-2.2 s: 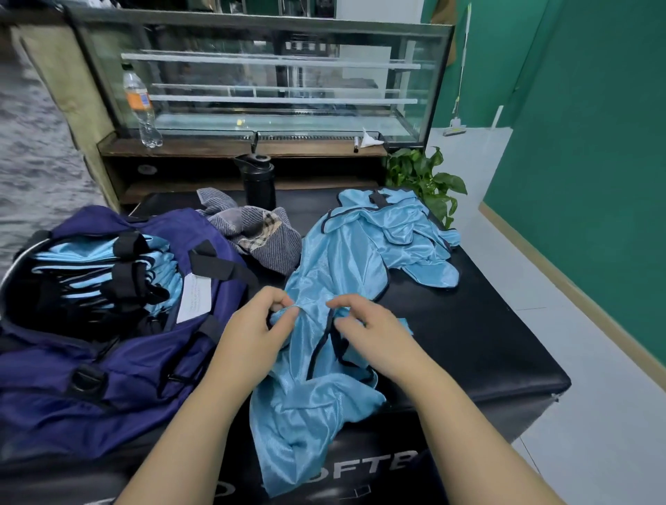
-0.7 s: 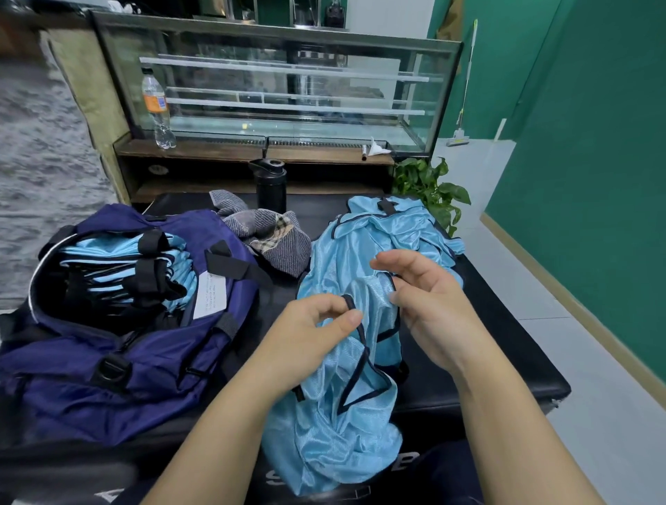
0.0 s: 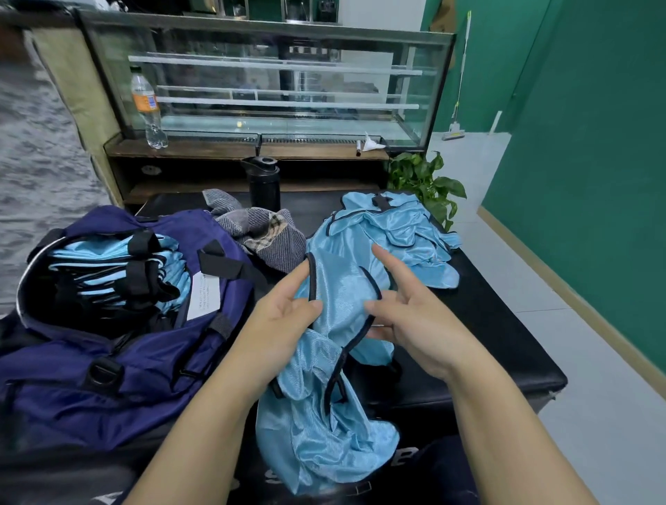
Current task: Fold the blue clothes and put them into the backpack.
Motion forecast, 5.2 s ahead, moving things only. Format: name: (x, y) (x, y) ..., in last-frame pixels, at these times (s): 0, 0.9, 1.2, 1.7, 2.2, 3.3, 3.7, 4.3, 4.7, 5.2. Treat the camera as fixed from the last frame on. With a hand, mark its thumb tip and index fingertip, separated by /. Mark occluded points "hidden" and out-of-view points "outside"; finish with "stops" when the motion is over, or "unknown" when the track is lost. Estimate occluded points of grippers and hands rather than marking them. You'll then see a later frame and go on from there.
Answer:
light blue vest with black trim: (325, 370) (321, 375) (319, 377) (328, 377) (319, 387) (319, 389) (320, 393) stops
left hand: (329, 298)/(327, 251) (324, 303)/(329, 284) (314, 297)/(327, 295) (303, 297)/(308, 278) (326, 318)/(350, 299) (331, 285)/(325, 300) (355, 305)/(356, 277) (343, 304)/(321, 305) (346, 306)/(317, 308) (330, 295)/(322, 320)
right hand: (361, 301)/(365, 249) (367, 295)/(352, 266) (360, 296)/(354, 288) (404, 256)/(416, 274) (341, 282)/(353, 291) (360, 289)/(343, 289) (351, 299)/(338, 299) (330, 310)/(314, 286) (341, 305)/(326, 290) (363, 299)/(338, 288)

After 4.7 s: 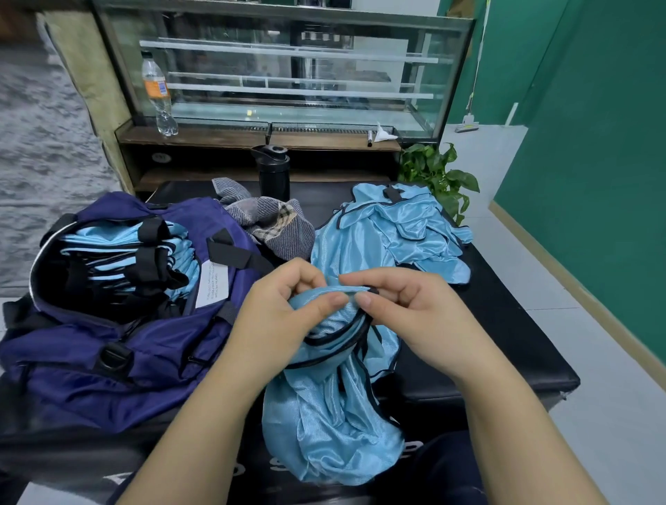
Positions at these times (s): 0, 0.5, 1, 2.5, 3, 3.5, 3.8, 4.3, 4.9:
light blue vest with black trim: (328, 387) (332, 387) (361, 355) (349, 169) (371, 183) (363, 203) (397, 208) (437, 238) (386, 242)
left hand: (358, 299)/(328, 300) (342, 287)/(333, 312) (367, 163)/(371, 168) unknown
right hand: (353, 297)/(338, 282) (377, 291)/(351, 280) (452, 170)/(426, 149) unknown

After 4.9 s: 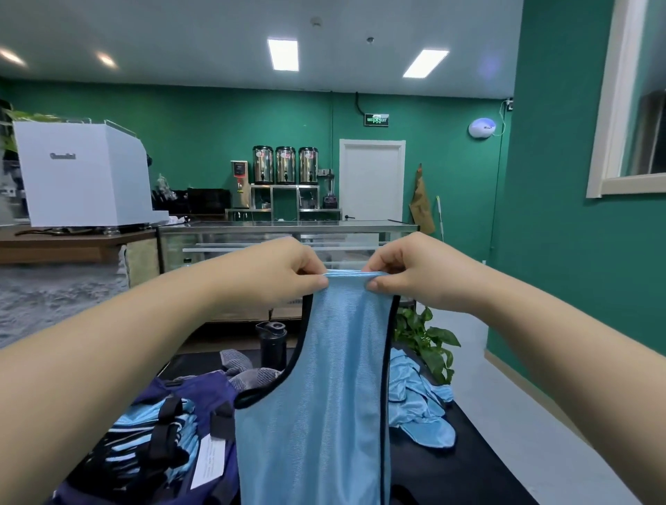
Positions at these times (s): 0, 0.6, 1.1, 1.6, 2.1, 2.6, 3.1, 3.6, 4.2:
light blue vest with black trim: (325, 416) (320, 420) (353, 422) (363, 454) (356, 456) (344, 436) (342, 444) (338, 466) (337, 498)
left hand: (329, 278)/(309, 294) (331, 261)/(332, 264) (325, 265)/(320, 279) (315, 405)/(286, 394) (316, 365)/(313, 354) (300, 378)/(293, 367) (297, 408)/(312, 408) (294, 436)/(307, 422) (292, 439)/(306, 422)
right hand: (364, 282)/(362, 286) (376, 265)/(368, 274) (336, 241)/(341, 258) (398, 239)/(401, 256) (416, 211)/(416, 232) (366, 293)/(370, 304) (357, 337)/(359, 345) (347, 376)/(352, 382) (346, 450)/(352, 457)

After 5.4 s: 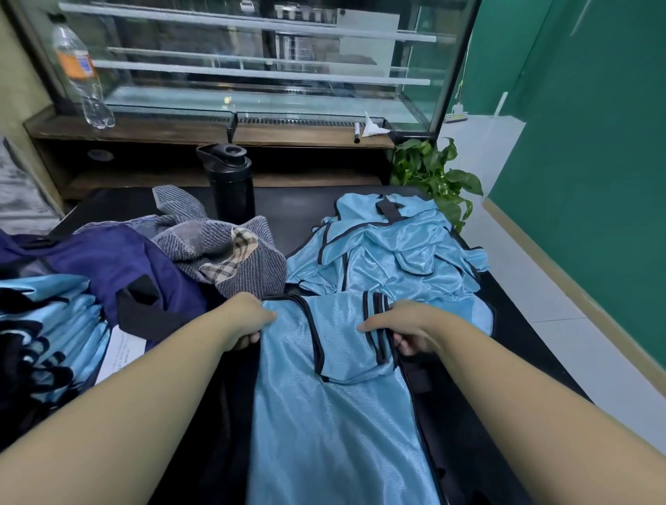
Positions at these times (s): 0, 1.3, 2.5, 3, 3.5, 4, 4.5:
light blue vest with black trim: (335, 411) (340, 476) (353, 477) (339, 471) (344, 407) (348, 470) (342, 459)
left hand: (274, 313)/(264, 322) (247, 424)/(268, 430) (361, 386)/(361, 351) (304, 348)/(313, 337) (276, 289)/(288, 284) (254, 486)/(273, 471) (264, 454)/(298, 440)
right hand: (360, 333)/(381, 327) (445, 417)/(404, 374) (443, 360)/(447, 375) (396, 382)/(386, 342) (403, 307)/(403, 299) (437, 460)/(441, 439) outside

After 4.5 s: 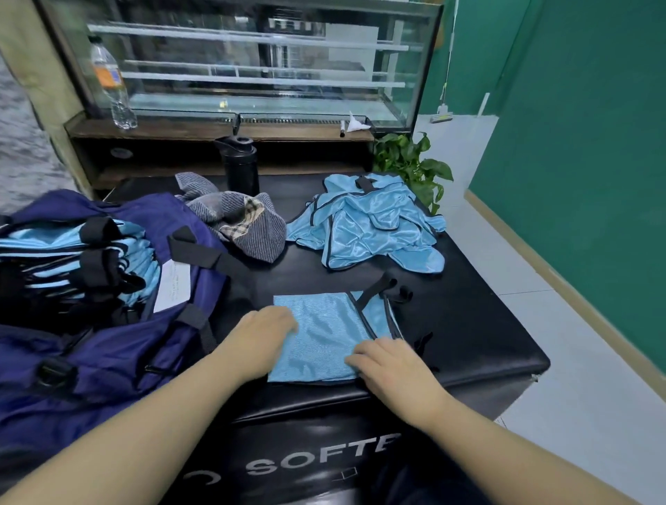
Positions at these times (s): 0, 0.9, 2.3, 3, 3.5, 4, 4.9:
light blue vest with black trim: (328, 335) (334, 342) (332, 347) (335, 348) (344, 342) (334, 342) (331, 328)
left hand: (275, 336)/(298, 329) (316, 371)/(302, 356) (294, 300)/(289, 311) (300, 279)/(292, 292) (330, 285)/(334, 284) (293, 299)/(279, 271) (295, 360)/(308, 360)
right hand: (363, 376)/(350, 363) (350, 321)/(369, 317) (344, 331)/(337, 299) (342, 332)/(338, 297) (361, 307)/(381, 292) (366, 310)/(373, 283) (372, 371)/(360, 359)

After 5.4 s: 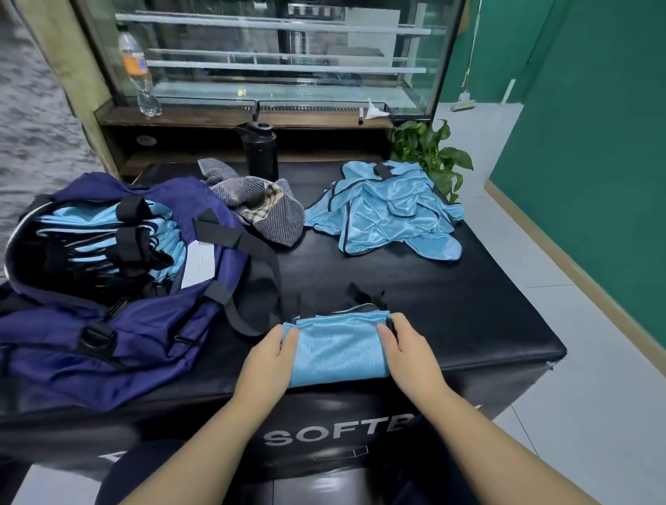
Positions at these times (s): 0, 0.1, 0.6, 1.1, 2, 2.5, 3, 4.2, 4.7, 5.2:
light blue vest with black trim: (337, 349) (336, 348) (338, 340) (340, 336) (301, 318) (269, 276) (226, 293) (114, 297) (108, 305) (111, 298)
left hand: (294, 328)/(292, 346) (293, 325)/(287, 346) (298, 343)/(308, 338) (321, 393)/(317, 367) (280, 322)/(285, 318) (280, 312)/(275, 308) (182, 269)/(177, 247) (70, 301)/(64, 311) (61, 314)/(65, 319) (102, 326)/(119, 294)
right hand: (381, 323)/(385, 336) (379, 320)/(383, 334) (375, 313)/(381, 323) (353, 332)/(357, 331) (315, 313)/(305, 316) (268, 277)/(261, 276) (249, 265)/(233, 260) (155, 280)/(152, 286) (161, 295)/(151, 301) (143, 288)/(158, 285)

